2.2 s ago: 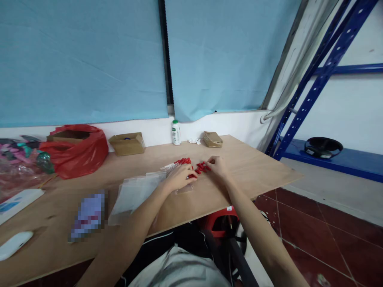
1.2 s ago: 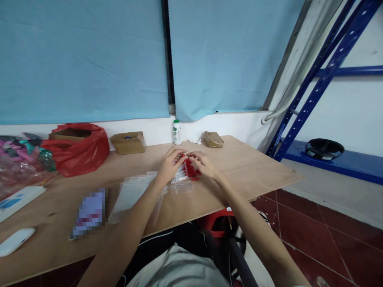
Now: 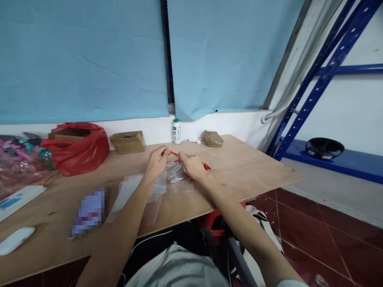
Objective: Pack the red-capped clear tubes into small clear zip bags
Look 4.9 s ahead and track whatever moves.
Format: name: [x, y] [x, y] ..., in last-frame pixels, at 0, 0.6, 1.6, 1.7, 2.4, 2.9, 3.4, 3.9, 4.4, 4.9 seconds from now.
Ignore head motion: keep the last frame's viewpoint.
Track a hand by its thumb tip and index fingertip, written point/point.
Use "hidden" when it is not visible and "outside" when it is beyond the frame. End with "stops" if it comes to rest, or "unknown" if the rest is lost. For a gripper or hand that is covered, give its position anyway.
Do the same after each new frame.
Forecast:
red-capped clear tube: [174, 154] [166, 148] [173, 152] [117, 136] [172, 156] [174, 158] [177, 160] [186, 164] [201, 159] [202, 160]
left hand: [169, 148]/[169, 155] [165, 147]/[165, 152] [160, 145]/[160, 152] [115, 134]/[123, 142] [173, 157]/[173, 155] [175, 160]/[175, 157] [179, 162]/[180, 161] [186, 165]/[187, 166] [183, 210]/[185, 205] [188, 197]/[188, 194]
right hand: [180, 160]/[180, 159] [186, 150]/[185, 142] [188, 156]/[185, 156] [203, 147]/[199, 148] [183, 157]/[182, 158] [182, 178]/[184, 174] [182, 184]/[184, 183] [188, 168]/[187, 167] [202, 163]/[202, 162] [202, 163]/[203, 163]

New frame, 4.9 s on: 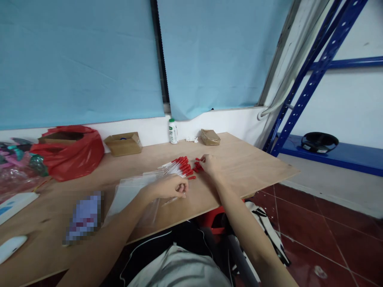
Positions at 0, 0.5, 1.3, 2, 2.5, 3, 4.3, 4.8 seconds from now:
red-capped clear tube: [190, 178] [193, 176] [179, 158] [175, 160] [175, 161] [176, 161] [180, 161] [179, 160]
left hand: [186, 198]/[185, 194] [195, 178]/[196, 178] [179, 159]/[179, 160] [175, 159]/[168, 169] [174, 159]/[166, 168] [173, 158]/[166, 167] [177, 167]/[179, 168] [174, 164]/[181, 164]
right hand: [199, 162]/[200, 163] [196, 156]/[197, 160] [183, 162]/[184, 163] [184, 168]/[182, 166] stops

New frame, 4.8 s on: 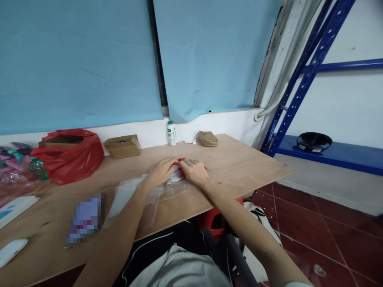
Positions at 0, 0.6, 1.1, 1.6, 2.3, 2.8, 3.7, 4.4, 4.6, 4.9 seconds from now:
left hand: [174, 165]/[180, 165] [176, 166]/[178, 168] [177, 169]/[180, 170] [177, 169]/[181, 169] [174, 164]/[178, 166] [177, 169]/[179, 169] [175, 165]/[177, 168] [171, 159]/[170, 166] [172, 159]/[171, 166] [174, 163]/[175, 168]

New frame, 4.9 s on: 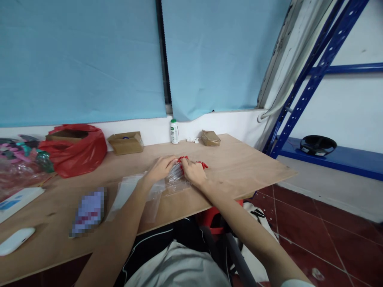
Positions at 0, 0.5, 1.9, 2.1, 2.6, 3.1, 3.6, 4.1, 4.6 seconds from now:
red-capped clear tube: [179, 159] hidden [183, 165] [187, 163] [199, 162] hidden hidden hidden hidden
red-capped clear tube: hidden hidden hidden hidden [186, 171] [188, 170] [181, 154] [181, 159] [181, 159]
right hand: [184, 165]/[182, 163] [194, 163]/[193, 161] [185, 169]/[186, 171] [189, 163]/[191, 160] [200, 160]/[200, 161] [201, 161]/[203, 162] [188, 159]/[184, 159] [186, 165]/[185, 162] [189, 167]/[187, 164]

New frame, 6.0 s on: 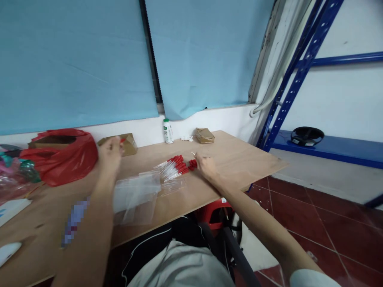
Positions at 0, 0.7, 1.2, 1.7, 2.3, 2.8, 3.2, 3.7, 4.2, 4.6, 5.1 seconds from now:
red-capped clear tube: [171, 158] [166, 157] [174, 163] [186, 162] [195, 161] hidden hidden hidden hidden hidden hidden
red-capped clear tube: hidden hidden hidden hidden [184, 168] [171, 151] [177, 157] stops
right hand: [193, 160]/[194, 160] [181, 170]/[181, 169] [176, 180]/[179, 179] [190, 162]/[190, 163] [196, 160]/[199, 162] [194, 154]/[191, 154] [182, 159]/[181, 161] [183, 165]/[181, 162] stops

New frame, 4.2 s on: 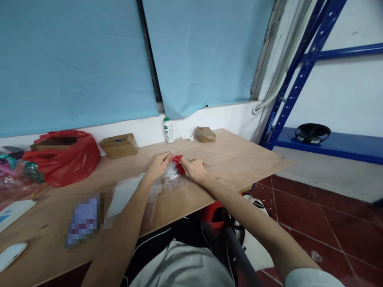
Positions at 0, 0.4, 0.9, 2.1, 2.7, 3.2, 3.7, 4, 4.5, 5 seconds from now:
left hand: [172, 155]/[168, 163] [172, 154]/[168, 162] [172, 153]/[167, 162] [176, 160]/[177, 163] [175, 164]/[176, 168] [177, 166]/[177, 169] [177, 166]/[175, 169] [176, 165]/[175, 169] [175, 164]/[177, 165] [176, 165]/[177, 169]
right hand: [183, 165]/[181, 161] [181, 163]/[181, 161] [181, 163]/[181, 161] [178, 159]/[178, 157] [177, 164]/[176, 162] [178, 167]/[178, 166] [178, 167]/[177, 168] [178, 165]/[177, 165] [177, 164]/[176, 163] [179, 166]/[176, 167]

